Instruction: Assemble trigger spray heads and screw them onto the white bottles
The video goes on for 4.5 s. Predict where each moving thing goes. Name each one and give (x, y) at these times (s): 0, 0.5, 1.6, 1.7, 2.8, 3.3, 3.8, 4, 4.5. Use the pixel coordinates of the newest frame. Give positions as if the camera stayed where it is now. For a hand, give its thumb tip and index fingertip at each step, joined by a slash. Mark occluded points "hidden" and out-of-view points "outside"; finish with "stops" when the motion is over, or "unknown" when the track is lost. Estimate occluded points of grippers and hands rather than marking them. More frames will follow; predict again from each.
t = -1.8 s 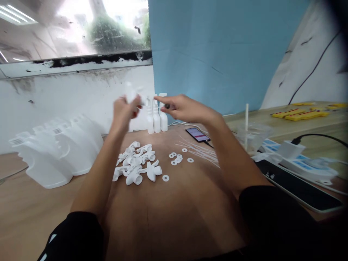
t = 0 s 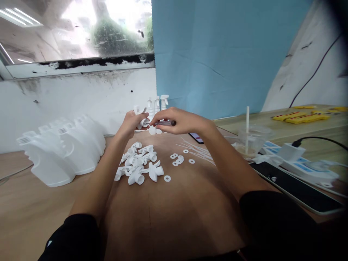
small screwdriver with dark cap: (164, 123) (167, 116) (160, 120) (158, 120) (166, 118) (160, 122) (157, 124) (162, 122) (176, 131)
white trigger spray head: (142, 120) (141, 120) (136, 116) (136, 115) (138, 115) (135, 114) (138, 118) (139, 119) (144, 148)
left hand: (151, 115)/(146, 116) (148, 113)/(146, 116) (139, 110)/(137, 112) (138, 108)/(136, 110) (143, 106)/(140, 110) (138, 106)/(135, 109) unknown
right hand: (160, 128)/(152, 131) (159, 123)/(151, 125) (152, 122)/(144, 125) (151, 121)/(144, 123) (155, 120)/(149, 126) (151, 121)/(145, 127) (151, 125)/(142, 127) (154, 124)/(146, 127) (169, 144)/(170, 146)

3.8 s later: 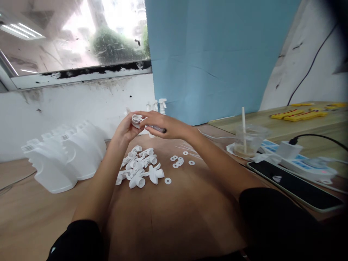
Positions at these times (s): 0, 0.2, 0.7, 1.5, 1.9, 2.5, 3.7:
small screwdriver with dark cap: (155, 128) (159, 125) (174, 134) (183, 127) (186, 125) (187, 124) (186, 96)
white trigger spray head: (137, 123) (138, 124) (144, 151) hidden hidden hidden hidden
white trigger spray head: (148, 107) (148, 107) (148, 107) (148, 107) (149, 106) (149, 104) (173, 94)
white plastic bottle: (151, 129) (151, 129) (151, 129) (154, 124) (153, 125) (151, 125) (133, 124)
right hand: (149, 129)/(141, 132) (152, 128)/(145, 132) (168, 146)/(169, 148) (176, 141)/(172, 139) (178, 139)/(173, 137) (180, 138)/(175, 136) (167, 96)/(167, 102)

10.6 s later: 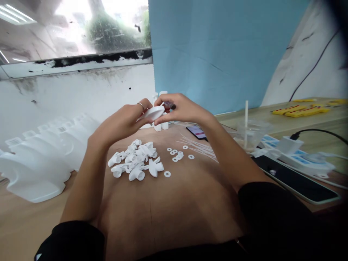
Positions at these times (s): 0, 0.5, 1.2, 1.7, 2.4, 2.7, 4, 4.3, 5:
small screwdriver with dark cap: (170, 106) (170, 108) (174, 107) (180, 97) (166, 105) (164, 112) (168, 105) (162, 114) (168, 118)
white trigger spray head: (153, 114) (145, 108) (133, 100) (131, 108) (135, 115) (136, 113) (136, 115) (134, 116) (143, 133)
thin translucent dip tube: (188, 109) (203, 101) (178, 120) (180, 150) stops
left hand: (154, 122)/(152, 116) (153, 120)/(147, 101) (141, 112)/(136, 94) (134, 97)/(135, 102) (142, 105)/(140, 111) (143, 106)/(140, 109) (144, 107)/(144, 111) (142, 104)/(141, 110) (152, 123)/(149, 128)
right hand: (155, 125)/(157, 114) (151, 114)/(154, 111) (163, 114)/(167, 117) (173, 79)/(171, 98) (157, 111)/(151, 109) (157, 118)/(149, 117) (158, 112)/(151, 113) (151, 118)/(139, 115) (161, 128)/(150, 127)

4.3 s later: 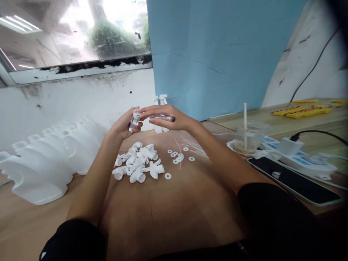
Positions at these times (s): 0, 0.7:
small screwdriver with dark cap: (162, 117) (168, 121)
white trigger spray head: (135, 120) (143, 135)
left hand: (143, 108)/(142, 114) (152, 126)/(149, 131)
right hand: (151, 122)/(140, 119) (161, 131)/(150, 130)

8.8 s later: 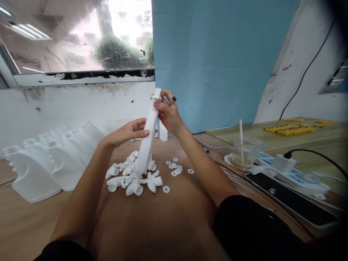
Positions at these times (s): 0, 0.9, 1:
small screwdriver with dark cap: (172, 101) (163, 104) (168, 105)
white bottle with spray head: (148, 134) (138, 127) (139, 133)
left hand: (151, 132)/(157, 124) (145, 134)/(146, 114) (146, 138)/(150, 118)
right hand: (153, 99)/(159, 96) (145, 111)/(151, 106) (148, 115)/(148, 110)

